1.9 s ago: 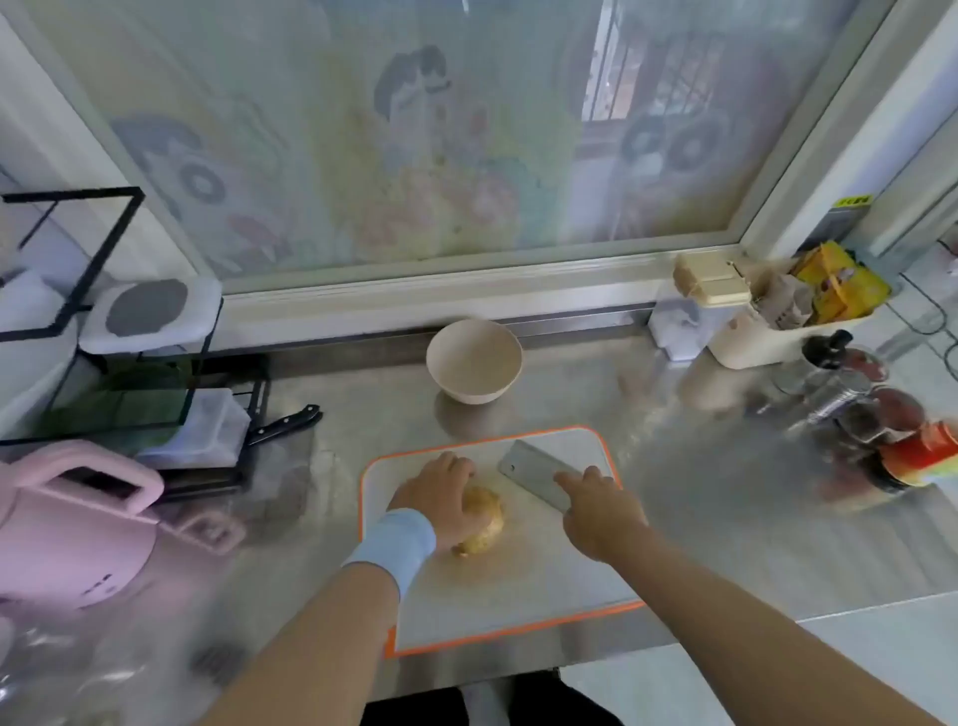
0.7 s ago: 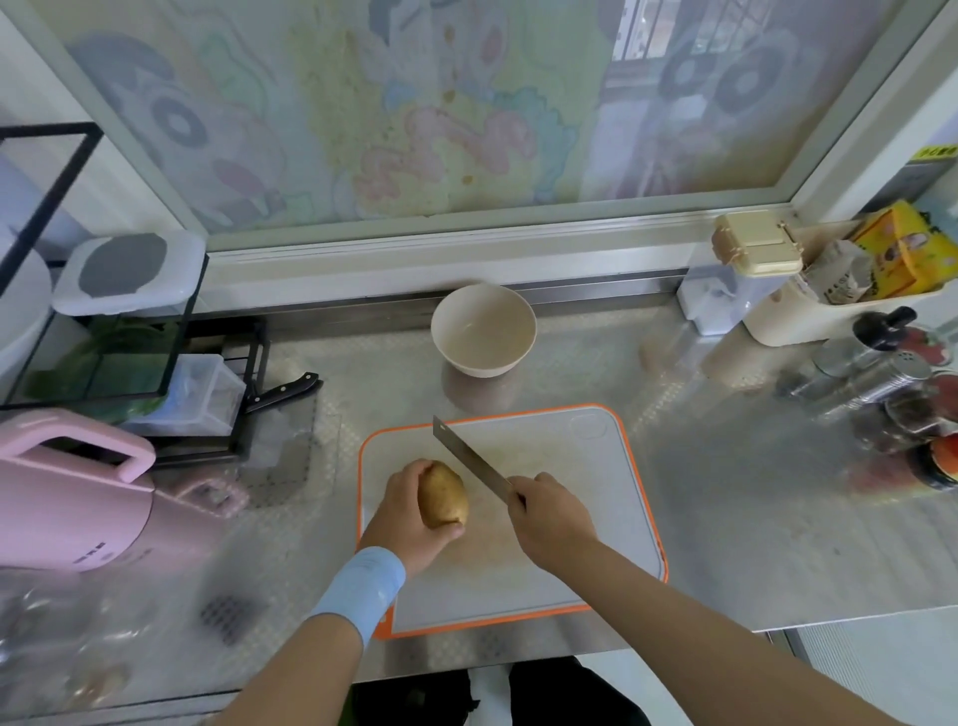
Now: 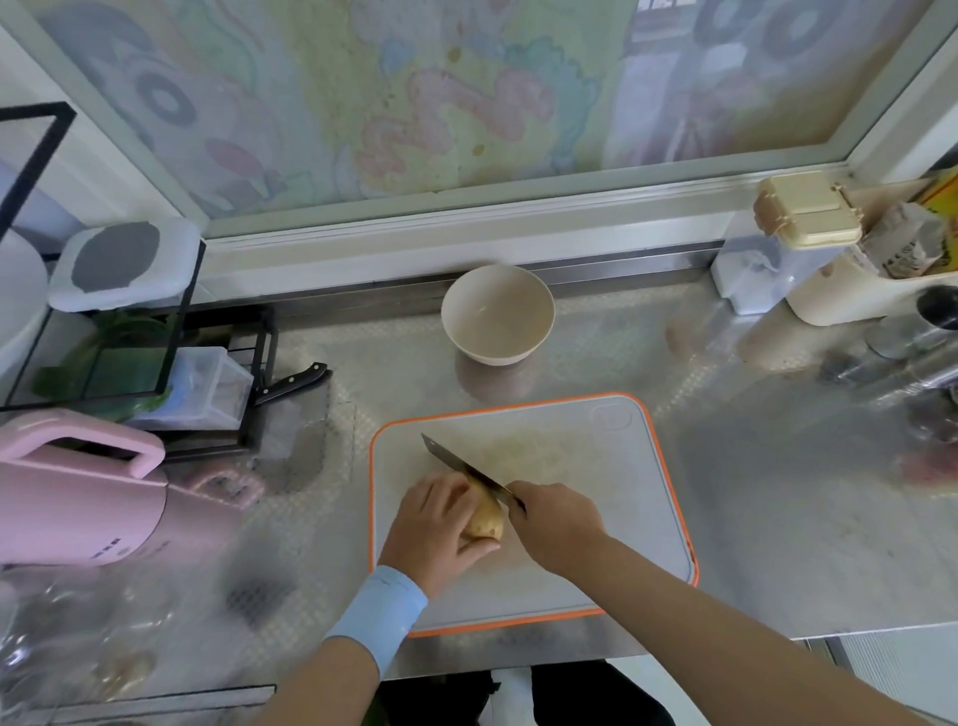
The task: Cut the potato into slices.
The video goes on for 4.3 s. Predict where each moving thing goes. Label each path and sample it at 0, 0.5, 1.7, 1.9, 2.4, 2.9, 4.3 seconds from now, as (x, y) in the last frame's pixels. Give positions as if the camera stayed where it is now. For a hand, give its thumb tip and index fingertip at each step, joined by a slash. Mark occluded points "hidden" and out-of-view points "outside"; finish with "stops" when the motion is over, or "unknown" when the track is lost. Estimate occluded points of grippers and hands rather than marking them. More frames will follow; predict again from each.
cleaver with black handle: (479, 477) (473, 473) (476, 488) (475, 489) (466, 478) stops
left hand: (497, 540)/(474, 498) (480, 532)/(478, 499) (481, 524)/(480, 491) stops
right hand: (519, 492)/(520, 513) (516, 492)/(504, 502) (533, 521)/(512, 506) (542, 532)/(520, 516) (544, 523)/(523, 514) (529, 513)/(514, 504) (512, 514)/(512, 517)

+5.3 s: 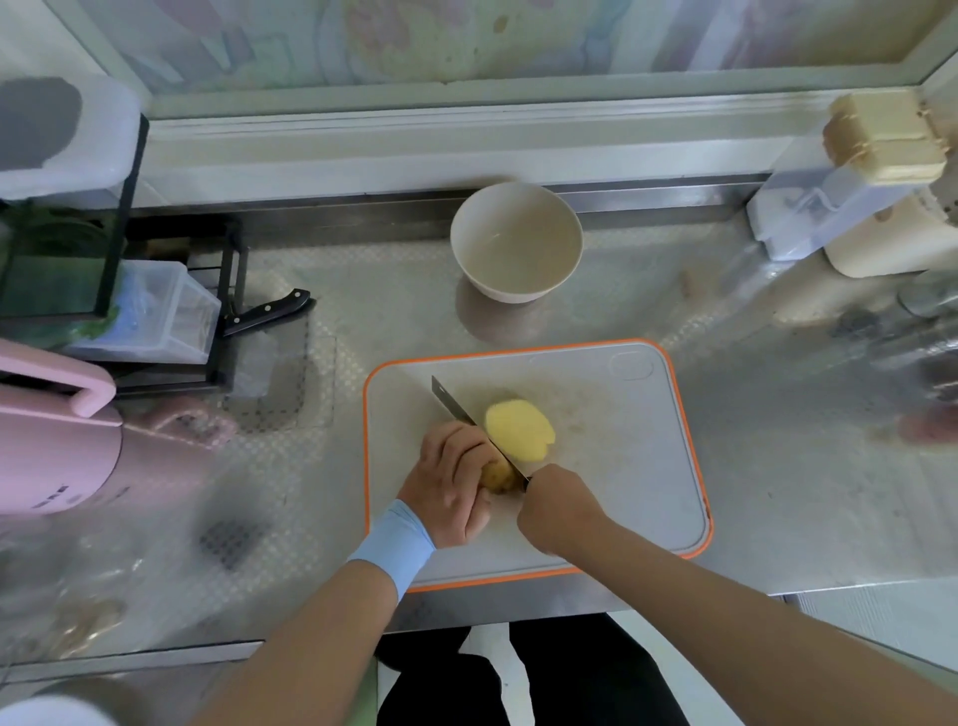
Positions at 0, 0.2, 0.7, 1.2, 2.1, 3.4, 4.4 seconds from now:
cleaver with black handle: (485, 439) (490, 429) (482, 432) (489, 463) (481, 445) (465, 440) (471, 440)
right hand: (543, 500)/(541, 515) (548, 501)/(549, 510) (529, 478)/(551, 501) (535, 493)/(562, 527) (568, 499)/(575, 511) (536, 478)/(529, 496) (538, 497)/(549, 521)

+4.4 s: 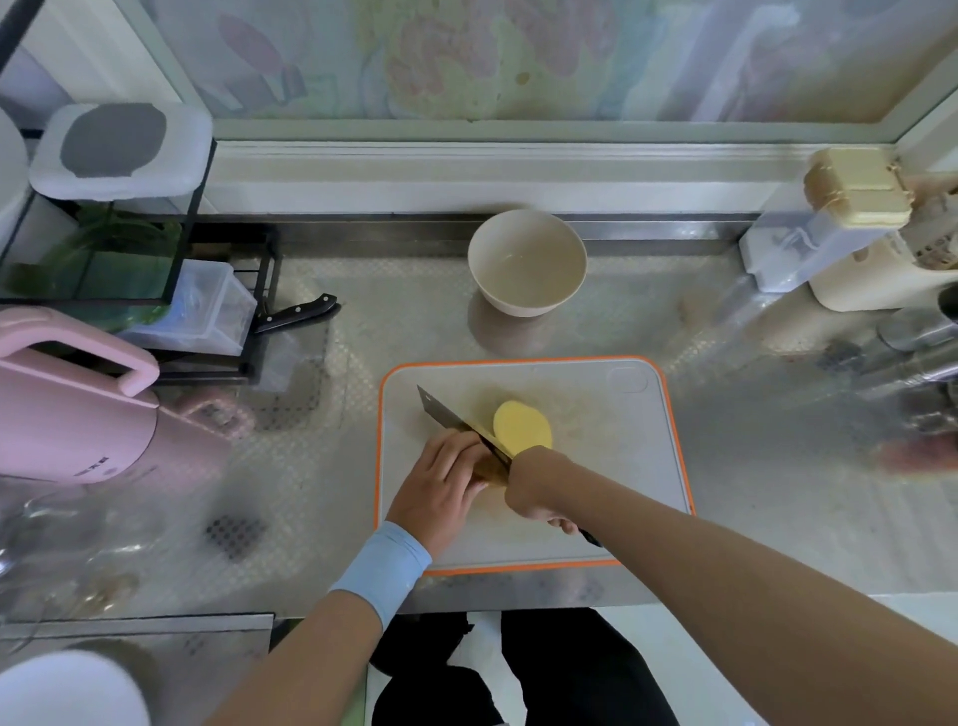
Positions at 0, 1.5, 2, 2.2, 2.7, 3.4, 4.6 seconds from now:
cleaver with black handle: (477, 436) (499, 412) (478, 418) (475, 421) (468, 429) (471, 435) (478, 439)
potato: (488, 466) (480, 471) (435, 467) (437, 467) (456, 463) (478, 464) (477, 462)
left hand: (483, 478)/(482, 450) (476, 483)/(471, 450) (436, 456)/(422, 455) (432, 450)/(420, 449) (453, 462)/(452, 438) (456, 461)/(473, 452) (459, 458)/(468, 450)
right hand: (536, 490)/(545, 513) (527, 458)/(543, 474) (509, 461)/(524, 479) (499, 455)/(519, 484) (495, 471)/(508, 500) (511, 465)/(532, 490) (531, 480)/(533, 480)

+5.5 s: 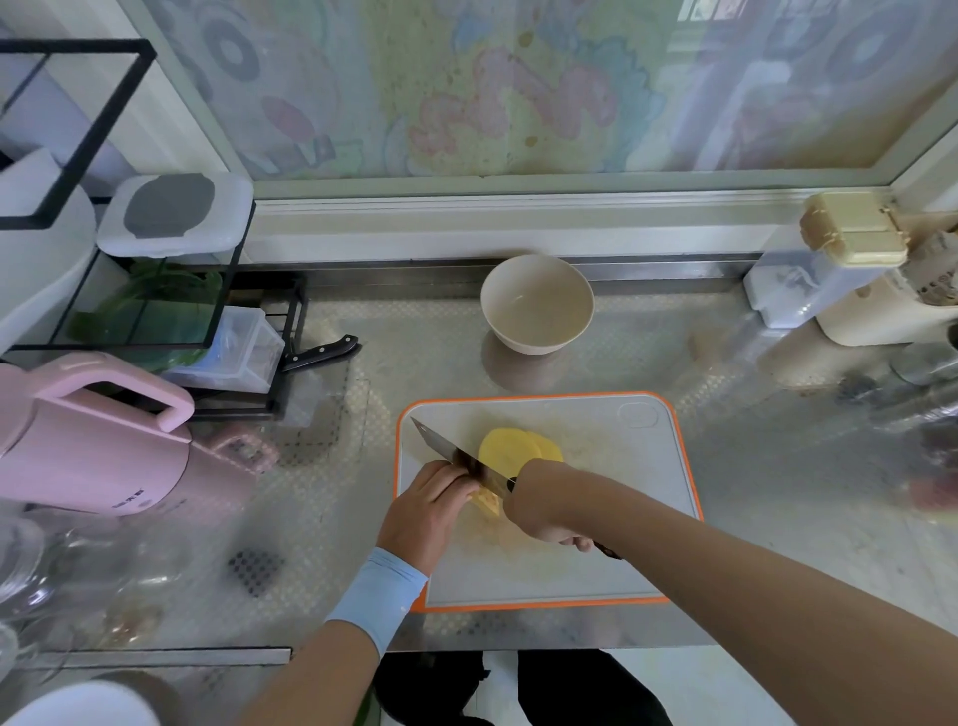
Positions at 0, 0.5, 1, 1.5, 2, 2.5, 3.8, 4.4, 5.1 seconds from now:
cleaver with black handle: (479, 470) (469, 467) (460, 462) (460, 466) (469, 473) (477, 474) (626, 436) (646, 477) (596, 452)
round potato slice: hidden hidden hidden hidden hidden hidden (507, 485) (528, 468) (428, 431)
left hand: (465, 492)/(477, 484) (467, 493)/(477, 486) (468, 492)/(481, 483) (468, 497)/(479, 486) (467, 494)/(478, 485) (464, 490)/(478, 487) (508, 464)/(509, 449) (524, 447)/(525, 440) (403, 426)/(411, 420)
right hand: (522, 504)/(531, 515) (547, 508)/(537, 524) (530, 502)/(524, 520) (538, 520)/(538, 533) (540, 532)/(541, 544) (531, 533)/(527, 544) (624, 479)/(638, 473) (632, 506)/(633, 503) (501, 445)/(493, 418)

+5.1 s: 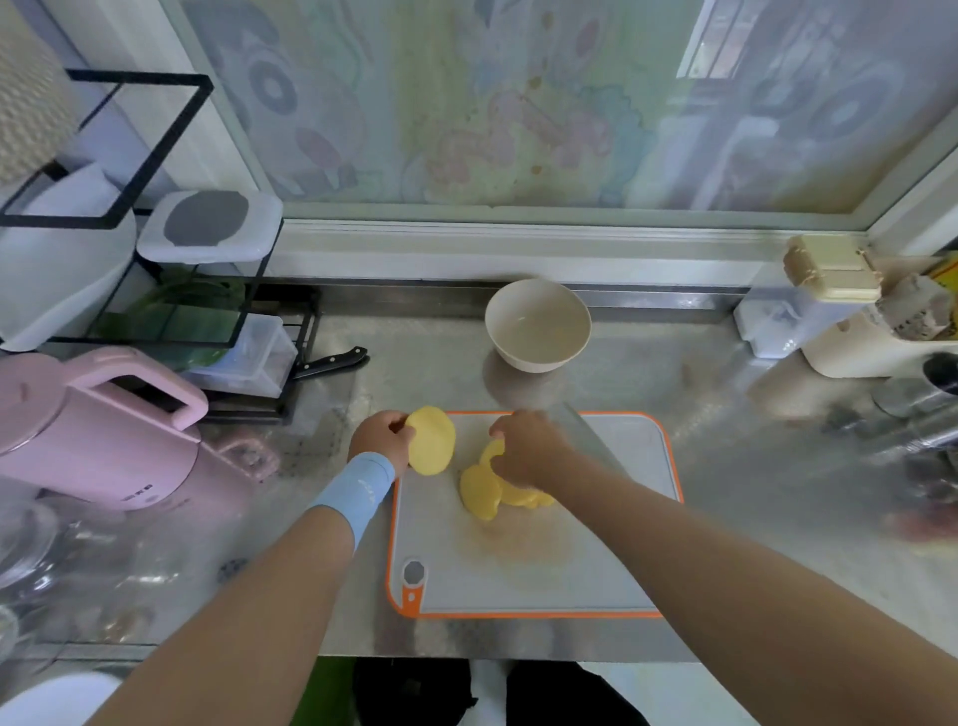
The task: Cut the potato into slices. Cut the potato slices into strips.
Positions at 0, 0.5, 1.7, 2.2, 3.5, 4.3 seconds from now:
cleaver with black handle: (590, 442) (590, 442) (590, 442) (590, 442) (614, 451) (606, 541)
potato: (479, 493) (451, 505) (434, 513) stops
thick potato end slice with skin: (536, 498) (536, 498) (536, 498) (547, 489) (551, 513) (541, 535)
round potato slice: (507, 479) (507, 479) (510, 481) (480, 445) (497, 438) (497, 438)
left hand: (407, 433)/(415, 427) (402, 436)/(413, 419) (489, 472)/(491, 431) (457, 422)/(456, 413) (546, 538)/(550, 481) (525, 536)/(533, 515)
right hand: (500, 454)/(493, 429) (456, 492)/(466, 486) (508, 467)/(499, 438) (554, 480)/(537, 449) (605, 493)/(603, 483) (620, 530)/(617, 549)

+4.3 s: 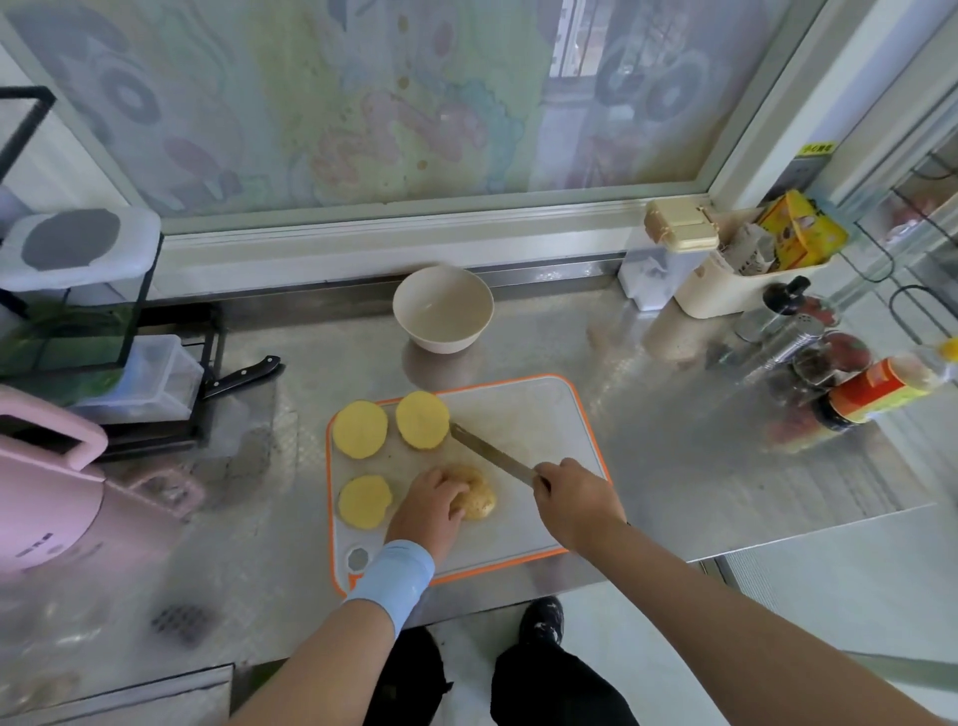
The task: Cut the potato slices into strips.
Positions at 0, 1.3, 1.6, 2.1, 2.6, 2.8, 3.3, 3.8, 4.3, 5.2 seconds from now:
cleaver with black handle: (501, 460) (505, 428) (507, 422) (508, 410) (493, 408) (496, 411) (518, 427) (526, 409) stops
left hand: (459, 501)/(464, 481) (469, 515)/(472, 496) (469, 517)/(472, 496) (471, 515)/(472, 497) (470, 513)/(470, 496) (469, 513)/(470, 496) (469, 516)/(472, 497) (480, 468)/(486, 437) (479, 465)/(484, 460) (476, 475)/(478, 433)
right hand: (541, 474)/(541, 492) (525, 478)/(522, 480) (532, 483)/(525, 482) (546, 485)/(532, 484) (529, 487)/(517, 485) (522, 481)/(517, 483) (532, 494)/(529, 494) (525, 480)/(522, 478) (532, 472)/(517, 463) (542, 475)/(528, 469)

